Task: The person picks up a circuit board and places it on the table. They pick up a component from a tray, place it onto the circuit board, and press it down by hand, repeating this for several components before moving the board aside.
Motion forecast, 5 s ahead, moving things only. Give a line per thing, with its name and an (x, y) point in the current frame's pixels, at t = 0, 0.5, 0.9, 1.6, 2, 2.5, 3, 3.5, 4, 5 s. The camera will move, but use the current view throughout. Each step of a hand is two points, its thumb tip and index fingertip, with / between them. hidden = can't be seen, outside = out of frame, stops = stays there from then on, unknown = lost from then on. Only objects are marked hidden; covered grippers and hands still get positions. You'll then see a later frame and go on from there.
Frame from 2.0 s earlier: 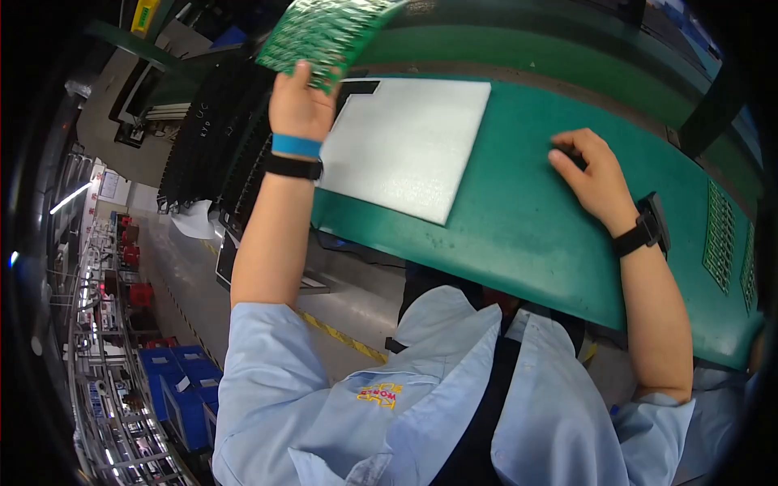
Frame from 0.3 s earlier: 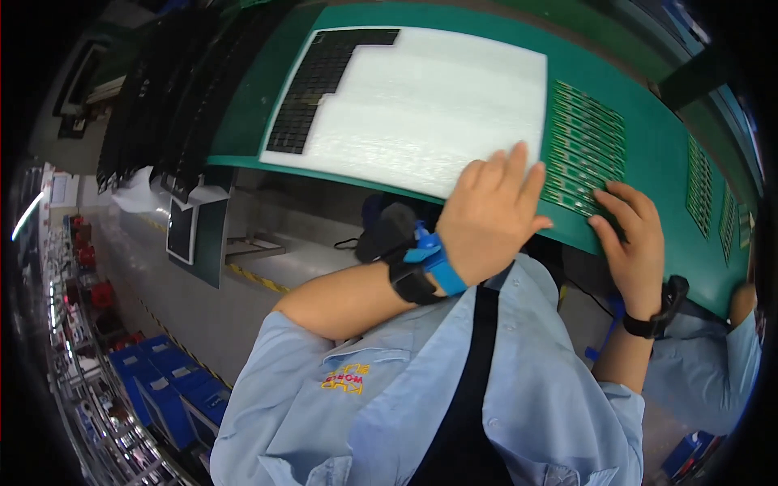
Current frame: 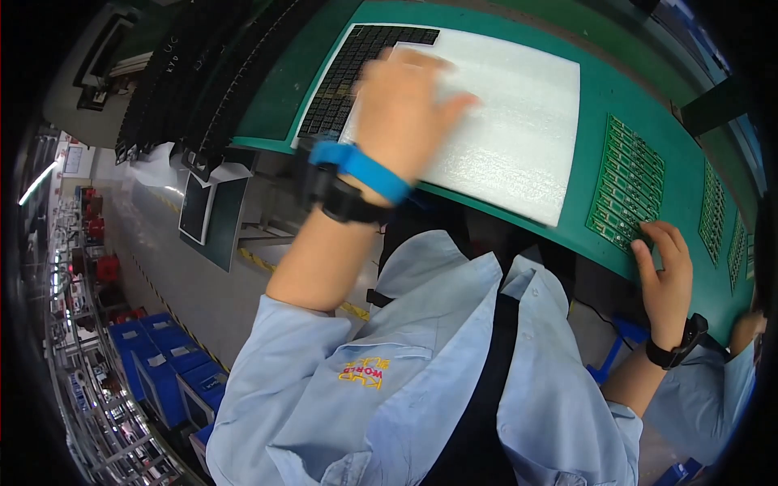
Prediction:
green circuit board panel: (627, 185) (633, 189) (631, 191) (634, 201) stops
small black component: hidden hidden (384, 57) (651, 150) (661, 129) (640, 121) hidden hidden hidden hidden
small black component: hidden hidden hidden (659, 149) (673, 136) (668, 137) (663, 133) (666, 134) (667, 134) hidden
left hand: (468, 111)/(443, 72) (387, 71)/(358, 76) (380, 46)/(387, 55) (658, 134)/(655, 154) (661, 118)/(661, 130) (648, 113)/(639, 120) (645, 119)/(632, 117) (643, 125)/(631, 119) (648, 145)/(637, 132) (646, 126)/(638, 120)
right hand: (639, 242)/(647, 227) (637, 229)/(642, 216) (647, 230)/(649, 216) (664, 157)/(663, 142) (676, 137)/(670, 126) (665, 142)/(659, 132) (662, 140)/(658, 132) (666, 139)/(661, 131) stops

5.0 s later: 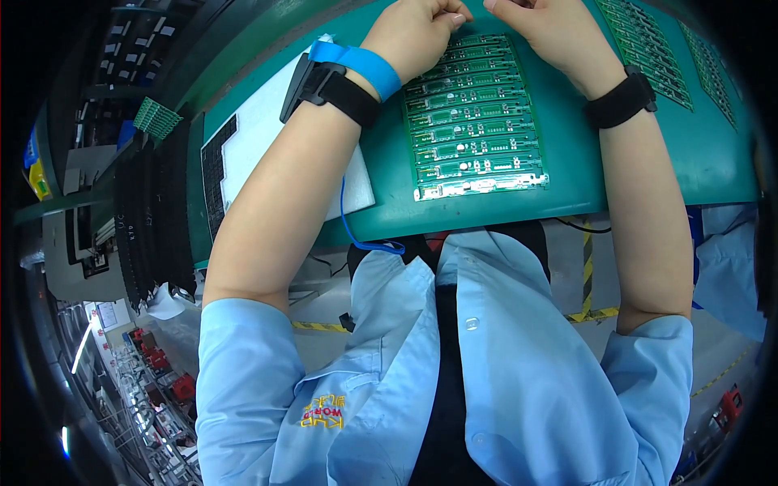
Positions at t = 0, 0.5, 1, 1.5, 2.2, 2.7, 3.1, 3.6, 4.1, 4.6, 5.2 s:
small black component: hidden (464, 29) (480, 37) (481, 41) (481, 41) (471, 39) (474, 43) (466, 39) stops
small black component: hidden hidden hidden hidden hidden hidden hidden outside (497, 18) (514, 18) (500, 28)
left hand: (460, 16)/(454, 16) (465, 33)/(458, 23) (473, 40)/(477, 33) (471, 39)/(471, 37) (468, 41)/(468, 39) (465, 38)/(463, 36) (466, 40)/(466, 35) (458, 41)/(472, 28) (428, 132)/(431, 100) (431, 174)/(431, 154) (441, 182)/(436, 167)
right hand: (492, 4)/outside (493, 4)/outside (492, 3)/outside (494, 4)/outside (494, 4)/outside (493, 4)/outside (492, 5)/outside (491, 8)/(485, 2) (502, 22)/(488, 12) (510, 22)/(496, 10) (503, 32)/(492, 19)

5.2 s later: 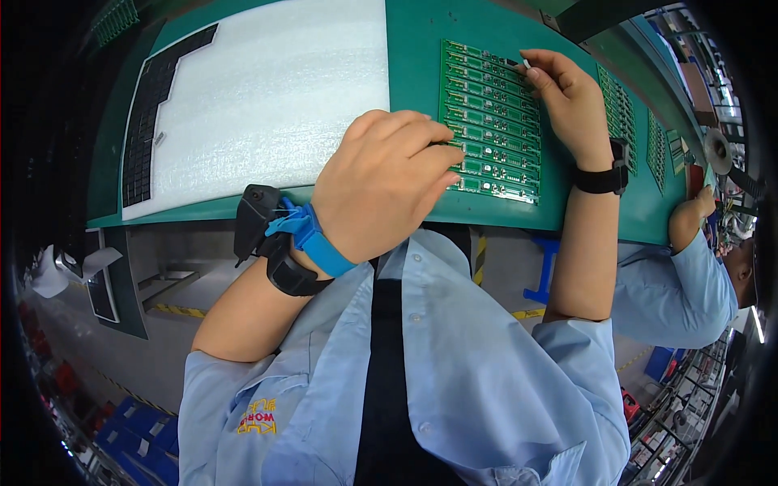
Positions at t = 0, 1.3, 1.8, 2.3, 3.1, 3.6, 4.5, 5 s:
small black component: (159, 137) (159, 137) (159, 137) (159, 137) (159, 137) (159, 137) (159, 137) (182, 125)
right hand: (528, 70)/(521, 54) (527, 80)/(521, 70) (527, 81)/(526, 67) (527, 82)/(525, 68) (527, 81)/(522, 67) (534, 84)/(520, 72) (408, 109)/(394, 99) (216, 101)/(215, 89)

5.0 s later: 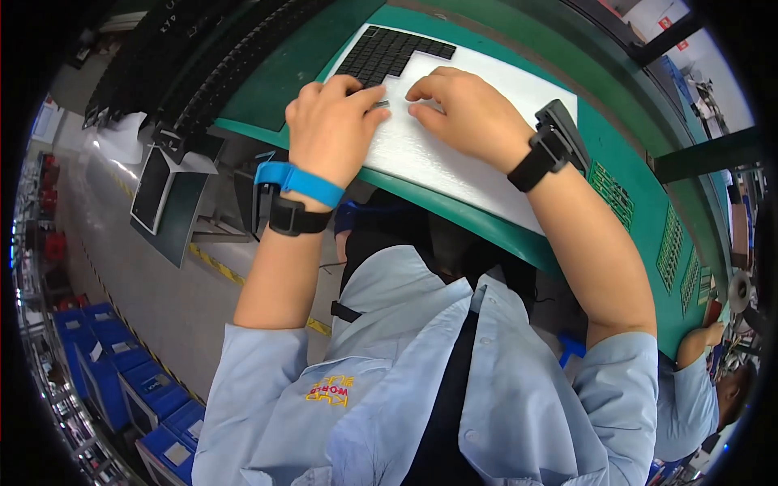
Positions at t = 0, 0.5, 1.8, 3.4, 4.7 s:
small black component: (382, 103) (378, 84) (567, 225) (631, 225) (634, 221)
left hand: (377, 107)/(371, 85) (384, 89)/(374, 85) (552, 224)/(561, 219) (564, 265)/(581, 253) (563, 265)/(580, 252)
right hand: (423, 105)/(420, 94) (396, 72)/(396, 61) (623, 209)/(624, 199) (634, 228)/(628, 217) (632, 225)/(632, 219)

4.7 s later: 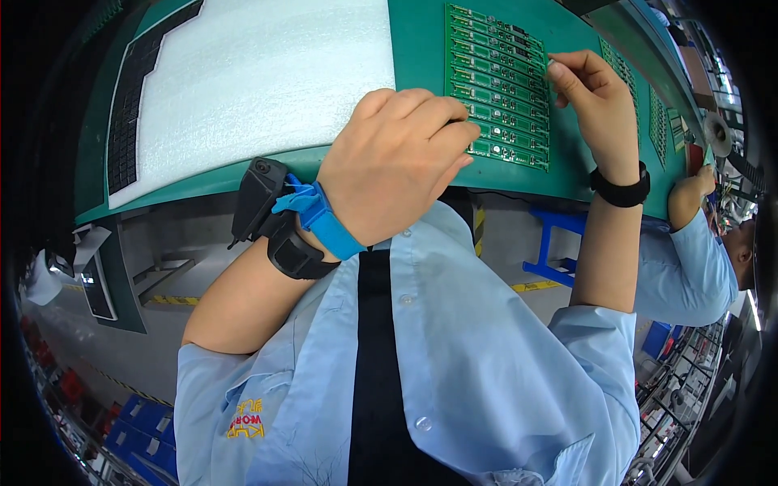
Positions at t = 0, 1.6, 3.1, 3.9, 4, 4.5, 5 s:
small black component: (551, 64) (520, 61) (516, 64) (513, 64) (513, 65) (553, 64) (553, 64)
left hand: (456, 157)/(472, 131) (456, 157)/(465, 135) (453, 163)/(459, 142) unknown
right hand: (551, 71)/(549, 64) (529, 68)/(530, 58) (526, 71)/(527, 61) (525, 71)/(524, 61) (529, 72)/(524, 62) (570, 89)/(560, 73) (563, 101)/(555, 83)

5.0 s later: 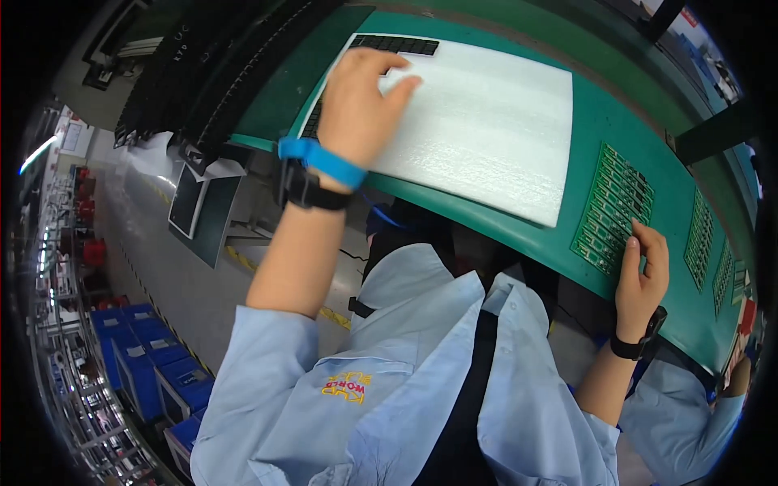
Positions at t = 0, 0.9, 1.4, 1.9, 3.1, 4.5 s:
small black component: hidden (384, 57) (559, 184) (647, 234) (636, 213) hidden
small black component: hidden (377, 81) (377, 81) (377, 81) (377, 81) (561, 118)
left hand: (419, 84)/(404, 68) (380, 52)/(379, 50) (543, 158)/(555, 149) (586, 230)/(597, 225) (558, 285)/(592, 260) (572, 286)/(602, 263)
right hand: (635, 241)/(634, 223) (636, 240)/(633, 225) (607, 237)/(613, 211) (636, 233)/(640, 217) (642, 223)/(639, 210) (575, 130)/(575, 122)

